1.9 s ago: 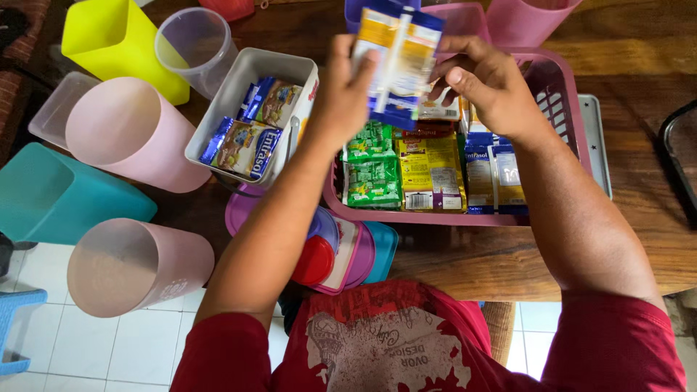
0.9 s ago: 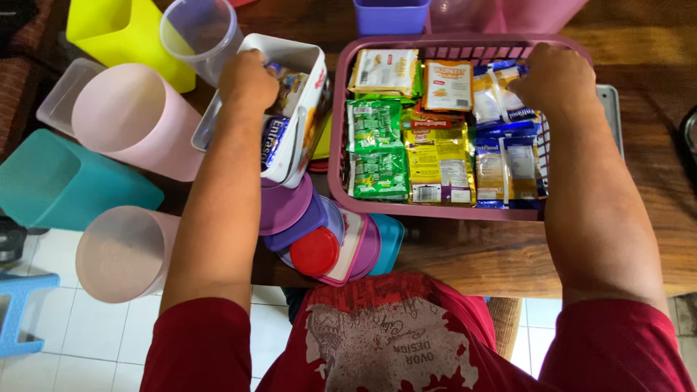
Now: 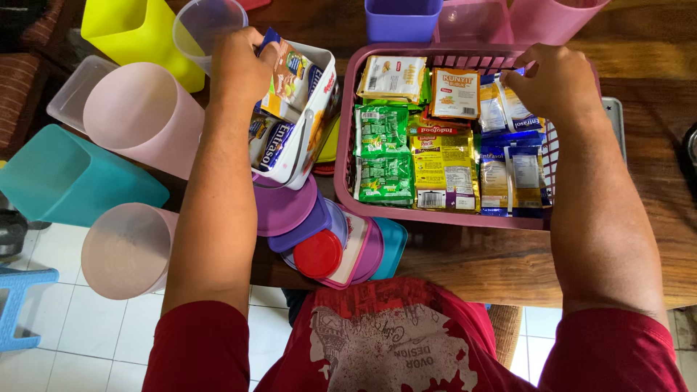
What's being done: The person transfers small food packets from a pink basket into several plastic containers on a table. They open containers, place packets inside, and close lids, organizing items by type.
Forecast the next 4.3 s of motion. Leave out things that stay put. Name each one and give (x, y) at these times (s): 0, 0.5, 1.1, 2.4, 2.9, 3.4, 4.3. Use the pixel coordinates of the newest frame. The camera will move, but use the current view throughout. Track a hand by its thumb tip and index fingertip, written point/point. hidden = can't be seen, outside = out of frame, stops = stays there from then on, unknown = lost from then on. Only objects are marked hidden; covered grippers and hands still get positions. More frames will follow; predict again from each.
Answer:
bunch of blue Entrasol packets: (289, 78) (420, 69) (457, 75) (456, 84) (470, 72) (457, 90) (475, 75)
left hand: (275, 45)/(264, 48) (407, 58)/(401, 55) (463, 117)/(450, 112) (407, 71)/(424, 66) (458, 66)/(462, 58) (458, 58)/(453, 84) (461, 71)/(466, 51)
right hand: (506, 79)/(522, 65) (482, 65)/(446, 88) (495, 48)/(480, 30) (500, 55)/(496, 51) (491, 51)/(482, 42) (465, 84)/(461, 50) (510, 50)/(506, 37)

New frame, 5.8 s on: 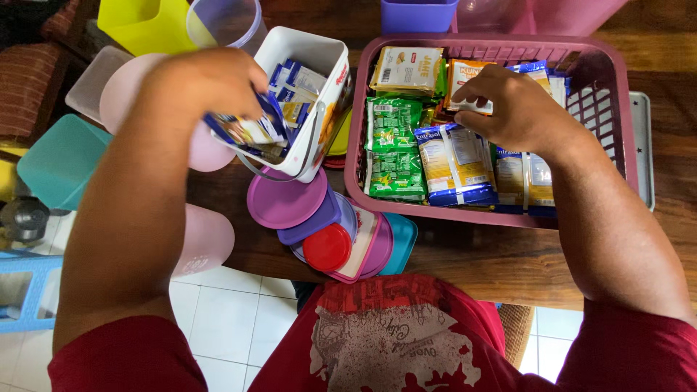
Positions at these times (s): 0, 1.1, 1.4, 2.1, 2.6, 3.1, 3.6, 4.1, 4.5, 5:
bunch of blue Entrasol packets: (248, 125) (498, 41) (453, 54) (407, 69) (411, 73) (409, 74) (422, 68) (419, 68) (425, 71) (516, 108)
blue and yellow Entrasol packet: hidden hidden hidden (546, 146) (558, 173) stops
blue and yellow Entrasol packet: hidden hidden hidden hidden hidden (461, 61) (544, 80) (539, 95) (526, 93) (526, 93)
left hand: (252, 118)/(263, 97) (486, 85)/(468, 23) (451, 70)/(442, 27) (394, 69)/(416, 55) (381, 64)/(420, 51) (416, 86)/(434, 68) (401, 74)/(424, 82) (393, 73)/(416, 91) (401, 80)/(421, 95) (422, 97)/(430, 77)
right hand: (461, 120)/(458, 98) (502, 86)/(465, 41) (476, 98)/(467, 88) (555, 155)/(572, 95) (473, 147)/(487, 90) (481, 91)/(481, 53) (565, 83)/(558, 90) (557, 97)/(570, 98) (540, 49)/(554, 47) (542, 95)/(540, 97)

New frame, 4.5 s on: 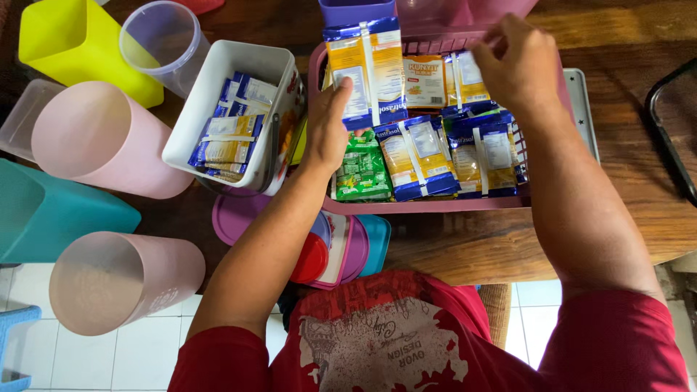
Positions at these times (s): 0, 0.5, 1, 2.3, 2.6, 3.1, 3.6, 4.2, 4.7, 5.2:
bunch of blue Entrasol packets: (366, 74) (457, 101) (482, 161) stops
bunch of blue Entrasol packets: (228, 142) (228, 142) (228, 142) (205, 62) (314, 46) (271, 48) (285, 51) (410, 70) (496, 68) (485, 86)
blue and yellow Entrasol packet: hidden hidden hidden hidden hidden (494, 31) (472, 87) (479, 101) hidden hidden
left hand: (345, 85)/(368, 98) (367, 100)/(372, 80) (236, 58)/(231, 47) (195, 52)/(191, 39) (301, 32)/(302, 9) (253, 30)/(267, 28) (264, 34)/(275, 34) (373, 64)/(384, 60) (434, 134)/(430, 102) (412, 136)/(419, 107)
right hand: (472, 42)/(485, 39) (478, 86)/(478, 87) (496, 159)/(510, 116) (432, 106)/(432, 75) (355, 83)/(366, 62) (509, 35)/(514, 4) (463, 87)/(496, 70) (437, 55)/(428, 42) (511, 55)/(507, 52) (496, 79)/(503, 81)

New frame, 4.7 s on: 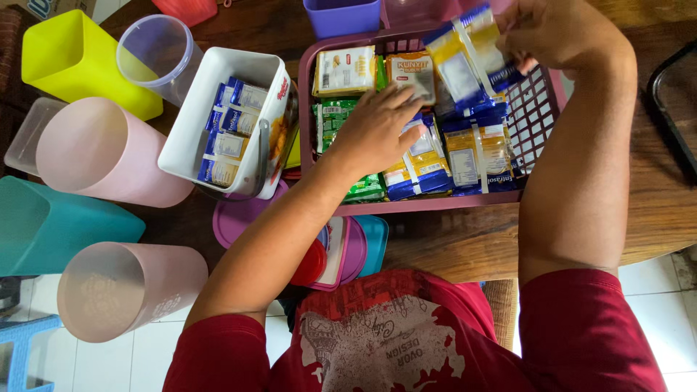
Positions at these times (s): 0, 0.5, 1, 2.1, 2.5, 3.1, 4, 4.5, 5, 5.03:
bunch of blue Entrasol packets: (473, 60) (466, 79) (445, 88) stops
bunch of blue Entrasol packets: (239, 108) (239, 108) (245, 109) (318, 59) (385, 73) (342, 88) (498, 120) (475, 154) stops
blue and yellow Entrasol packet: hidden hidden hidden hidden hidden (482, 140) (458, 153) hidden hidden hidden
bunch of blue Entrasol packets: (223, 159) (223, 159) (223, 159) (223, 159) (223, 159) (223, 159) (223, 159) (223, 159) (216, 172) (215, 172)
left hand: (424, 129)/(419, 97) (402, 132)/(408, 103) (234, 110)/(218, 101) (291, 39)/(295, 29) (353, 67)/(357, 54) (319, 68)/(331, 64) (307, 37)/(322, 34) (219, 92)/(220, 85) (224, 158)/(241, 140) (225, 156)/(242, 140)
right hand: (499, 45)/(495, 42) (487, 71)/(494, 72) (483, 26)/(488, 25) (416, 53)/(417, 43) (423, 66)/(427, 65) (500, 143)/(513, 116) (521, 105)/(521, 109) (482, 128)/(506, 117) (419, 72)/(433, 56) (415, 70)/(430, 55)

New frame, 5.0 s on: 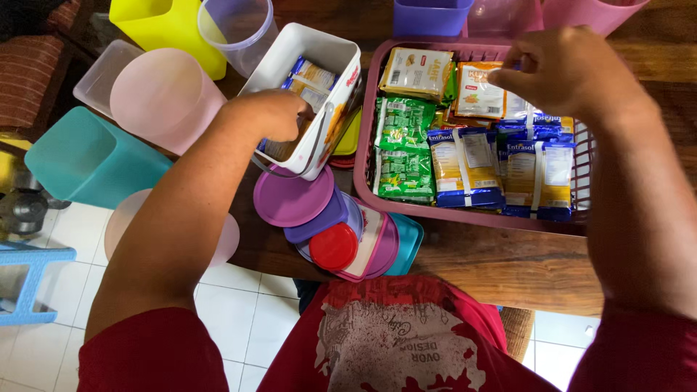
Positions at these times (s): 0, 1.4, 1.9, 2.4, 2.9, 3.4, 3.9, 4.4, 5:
bunch of blue Entrasol packets: (279, 142) (469, 67) (416, 53) (433, 46) (444, 42) (429, 31) (440, 47) (447, 54) (457, 54)
blue and yellow Entrasol packet: hidden hidden (593, 77) (632, 96) (632, 96) (632, 96) (632, 96) (632, 96) hidden
blue and yellow Entrasol packet: hidden hidden hidden hidden (488, 48) (535, 142) (536, 179) stops
blue and yellow Entrasol packet: hidden hidden hidden hidden hidden hidden hidden (568, 26) (545, 98)
left hand: (285, 129)/(303, 117) (447, 68)/(456, 60) (382, 45)/(396, 38) (400, 45)/(409, 33) (433, 29)/(450, 39) (397, 26)/(414, 19) (394, 32)/(410, 24) (421, 37)/(432, 42) (428, 49)/(433, 43)
right hand: (500, 79)/(517, 67) (489, 63)/(492, 57) (576, 64)/(587, 37) (532, 38)/(541, 31) (517, 55)/(519, 44) (560, 135)/(552, 91) (532, 71)/(550, 42) (556, 39)/(564, 24) (552, 51)/(574, 30)

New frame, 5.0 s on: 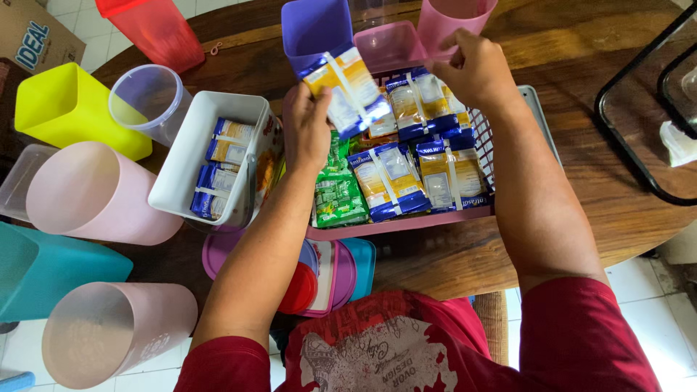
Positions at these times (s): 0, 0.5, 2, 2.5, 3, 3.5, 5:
bunch of blue Entrasol packets: (346, 91) (391, 92) (484, 99) (482, 118) (480, 130) hidden hidden
bunch of blue Entrasol packets: (231, 143) (231, 143) (235, 144) (232, 136) (192, 99) (385, 108) (357, 126)
left hand: (325, 90)/(329, 83) (360, 106)/(358, 77) (223, 150)/(216, 142) (222, 145)/(215, 143) (190, 88)/(177, 75) (380, 98)/(378, 87) (352, 94)/(345, 98)
right hand: (429, 70)/(441, 50) (418, 82)/(413, 80) (486, 83)/(513, 86) (469, 85)/(504, 73) (455, 70)/(467, 67) (419, 92)/(424, 92) (498, 99)/(516, 84)

